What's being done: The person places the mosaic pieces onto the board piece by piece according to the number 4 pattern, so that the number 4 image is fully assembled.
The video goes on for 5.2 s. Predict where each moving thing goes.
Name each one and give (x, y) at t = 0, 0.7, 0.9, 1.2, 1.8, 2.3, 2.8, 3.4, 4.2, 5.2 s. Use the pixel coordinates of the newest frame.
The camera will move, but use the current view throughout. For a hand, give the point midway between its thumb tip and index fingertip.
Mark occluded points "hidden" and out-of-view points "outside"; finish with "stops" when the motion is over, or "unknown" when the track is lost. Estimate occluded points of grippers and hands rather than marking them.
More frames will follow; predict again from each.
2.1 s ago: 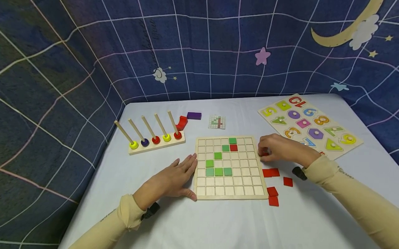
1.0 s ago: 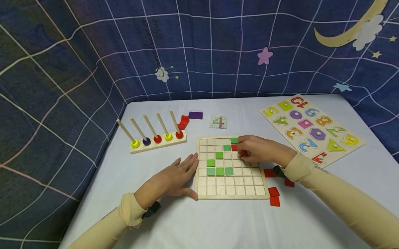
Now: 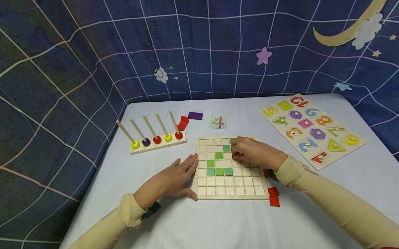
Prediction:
red square mosaic tile: (267, 174) (267, 174) (268, 172) (268, 173) (248, 164) (236, 163) stops
red square mosaic tile: (276, 173) (276, 173) (276, 173) (276, 173) hidden hidden hidden hidden (275, 171) (237, 172)
right hand: (230, 160) (257, 172) (260, 177) (261, 178) (243, 169) (230, 166) (231, 167) (253, 169) (269, 176) (232, 176)

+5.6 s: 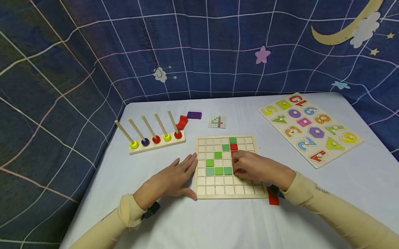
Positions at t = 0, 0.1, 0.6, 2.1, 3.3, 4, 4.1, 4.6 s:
red square mosaic tile: (271, 192) (271, 192) (271, 192) (246, 181) (238, 179) stops
right hand: (232, 175) (232, 176) (246, 180) (243, 184) (235, 180) (266, 202) (266, 202) (267, 198)

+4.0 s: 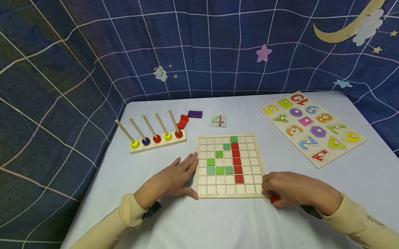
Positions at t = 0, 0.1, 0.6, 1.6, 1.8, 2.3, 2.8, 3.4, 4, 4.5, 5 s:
red square mosaic tile: (275, 199) (275, 198) (275, 194) (240, 189) stops
red square mosaic tile: hidden hidden hidden (290, 178) (290, 178) hidden hidden (290, 180) (286, 180) (259, 171) (246, 170)
right hand: (267, 201) (268, 201) (269, 198) (237, 190) (238, 192) (243, 188) (264, 185) (282, 185) (278, 183) (255, 174) (244, 174)

